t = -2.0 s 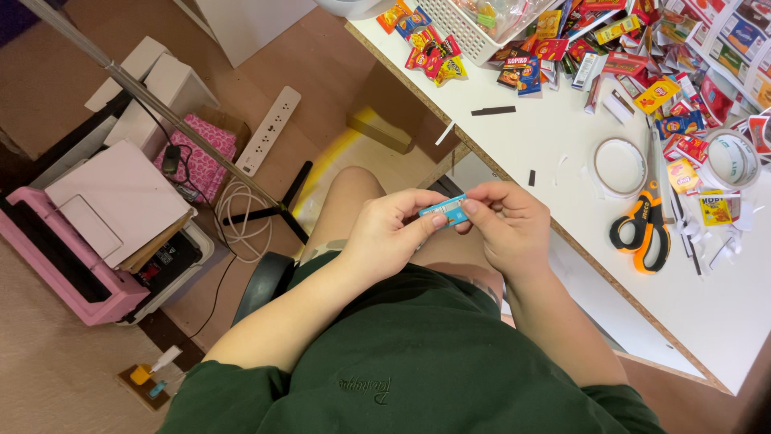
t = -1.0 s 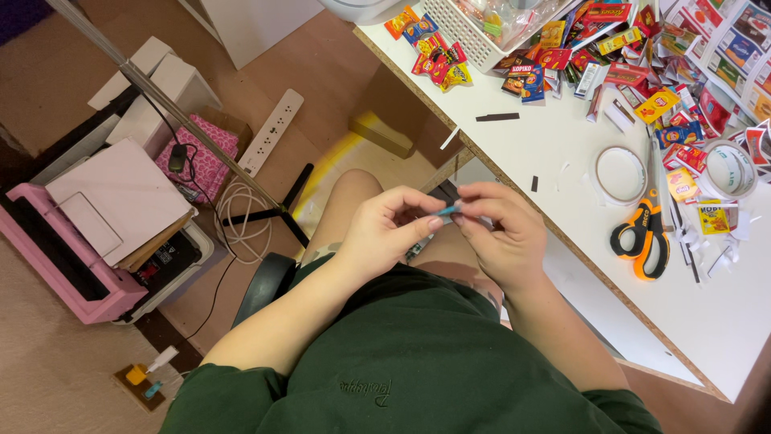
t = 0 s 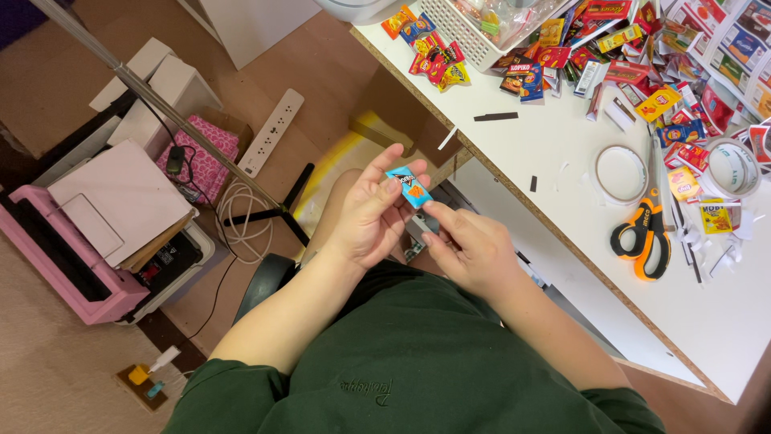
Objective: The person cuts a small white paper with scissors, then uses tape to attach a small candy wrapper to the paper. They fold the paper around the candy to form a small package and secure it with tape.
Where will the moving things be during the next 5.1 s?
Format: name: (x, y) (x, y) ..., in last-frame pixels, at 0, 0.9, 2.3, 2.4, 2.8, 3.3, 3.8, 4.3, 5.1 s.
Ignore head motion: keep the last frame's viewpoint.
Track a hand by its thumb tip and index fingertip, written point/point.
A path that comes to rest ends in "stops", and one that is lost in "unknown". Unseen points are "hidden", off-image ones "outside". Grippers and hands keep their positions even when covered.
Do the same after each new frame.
small blue candy wrapper: (410, 188) (415, 195) (426, 200) (426, 201) (424, 203) (421, 204) (402, 181) (402, 177) (412, 240)
short black tape piece: (534, 183) (534, 183) (534, 183) (534, 183) (534, 183) (534, 183) (534, 183) (515, 184) (453, 215)
left hand: (398, 181)/(400, 149) (410, 195)/(405, 151) (424, 201)/(430, 177) (422, 200)/(427, 173) (423, 200)/(423, 172) (418, 194)/(421, 183) (387, 171)/(397, 168) (388, 168)/(401, 168) (445, 218)/(445, 215)
right hand: (428, 234)/(426, 206) (408, 253)/(413, 204) (415, 251)/(421, 221) (412, 256)/(418, 229) (414, 255)/(421, 226) (411, 258)/(417, 216) (452, 221)/(452, 194) (513, 195)/(517, 186) (462, 204)/(459, 206)

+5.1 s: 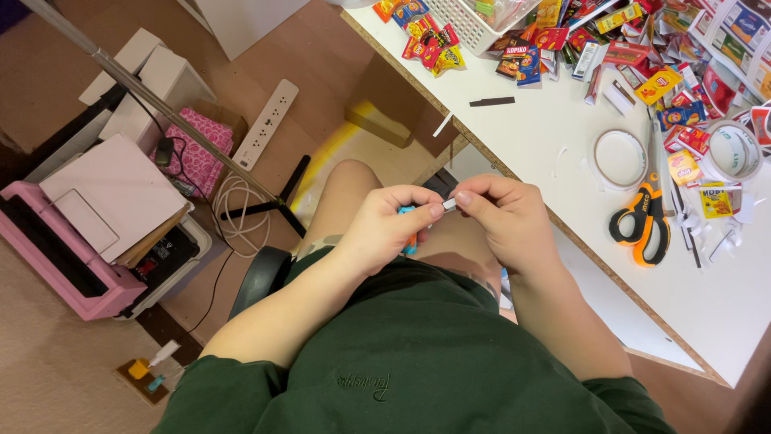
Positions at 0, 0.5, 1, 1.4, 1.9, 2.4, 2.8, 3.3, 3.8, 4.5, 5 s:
small blue candy wrapper: (408, 231) (405, 231) (404, 245) (389, 231) hidden hidden hidden hidden hidden hidden (391, 221)
short black tape piece: (449, 205) (431, 210) (429, 204) (422, 205) (426, 210) (426, 208) (426, 201) (422, 198) (422, 203) stops
left hand: (442, 208)/(442, 205) (429, 205)/(430, 208) (427, 205)/(432, 206) (418, 212)/(425, 203) (424, 218)/(434, 207) (423, 217)/(432, 206) (425, 212)/(433, 200) (419, 207)/(428, 193) (426, 204)/(434, 191) (424, 214)/(431, 204) (418, 208)/(423, 205)
right hand: (459, 193)/(455, 196) (430, 214)/(430, 202) (431, 214)/(431, 210) (428, 212)/(450, 204) (434, 214)/(457, 206) (431, 209)/(449, 201) (433, 207)/(455, 192) (430, 207)/(453, 189) (428, 204)/(447, 191) (435, 207)/(442, 207) (442, 210)/(460, 203)

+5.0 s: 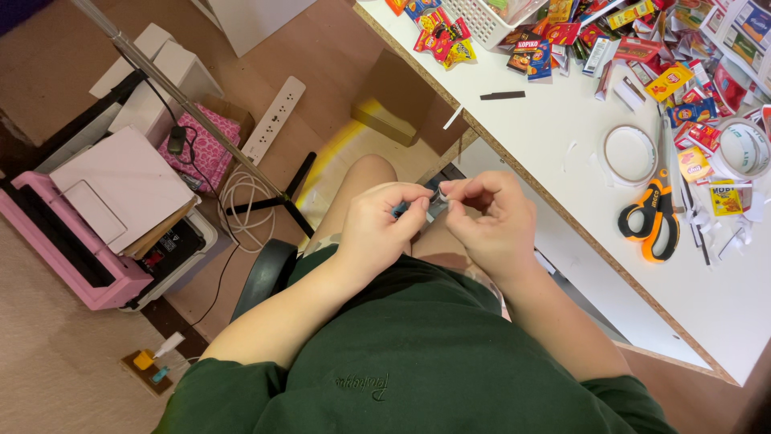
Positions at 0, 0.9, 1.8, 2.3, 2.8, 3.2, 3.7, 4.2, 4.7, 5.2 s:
small blue candy wrapper: (399, 212) (394, 213) (394, 214) (396, 215) (394, 223) (394, 224) (386, 213) (388, 211) (406, 203) (418, 197)
short black tape piece: (435, 197) (427, 181) (432, 198) (432, 205) (435, 202) (425, 194) (416, 210) (391, 224) (402, 218) (412, 213)
left hand: (426, 200)/(431, 197) (418, 183)/(425, 185) (421, 195)/(424, 199) (424, 202)/(428, 204) (419, 199)/(424, 201) (413, 187)/(419, 190) (379, 174)/(397, 181) (367, 174)/(387, 179) (399, 181)/(410, 181) (406, 185)/(409, 172)
right hand: (450, 202)/(468, 195) (510, 128)/(511, 121) (433, 199)/(438, 185) (440, 207)/(445, 204) (446, 205)/(443, 203) (435, 198)/(434, 201) (425, 211)/(430, 207) (397, 227)/(401, 226) (411, 211)/(414, 211) (423, 207)/(426, 201)

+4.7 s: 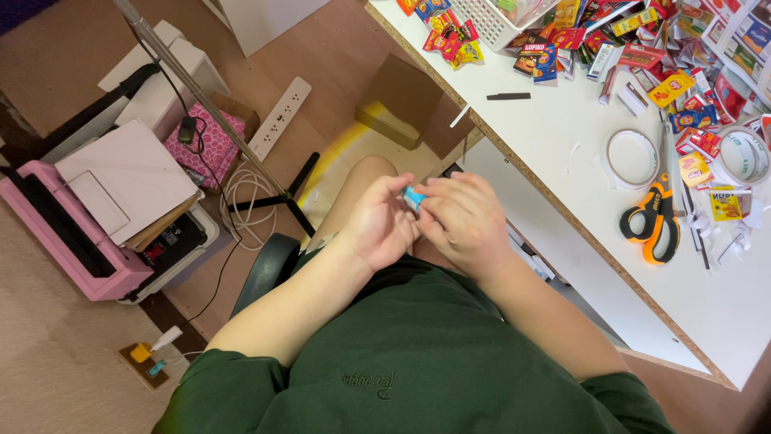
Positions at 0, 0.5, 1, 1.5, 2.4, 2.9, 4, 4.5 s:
small blue candy wrapper: (413, 199) (426, 194) (427, 195) (428, 195) (487, 188) (587, 188) (604, 184) (596, 177)
short black tape piece: (410, 213) (420, 209) (428, 206) (430, 200) (486, 195) (585, 193) (599, 187) (592, 181)
white utility knife: (673, 160) (673, 160) (673, 160) (673, 160) (673, 160) (673, 160) (649, 152) (615, 150)
left hand: (406, 178)/(417, 179) (413, 182)/(416, 170) (415, 184)/(424, 176) (416, 181)/(430, 170) (479, 177)/(493, 164) (584, 171)/(589, 169) (604, 171)/(605, 170) (597, 164)/(596, 164)
right hand: (419, 206)/(423, 206) (431, 202)/(434, 196) (435, 208)/(434, 203) (449, 213)/(444, 205) (543, 195)/(545, 192) (694, 198)/(697, 194) (680, 186)/(689, 177) (656, 177)/(655, 165)

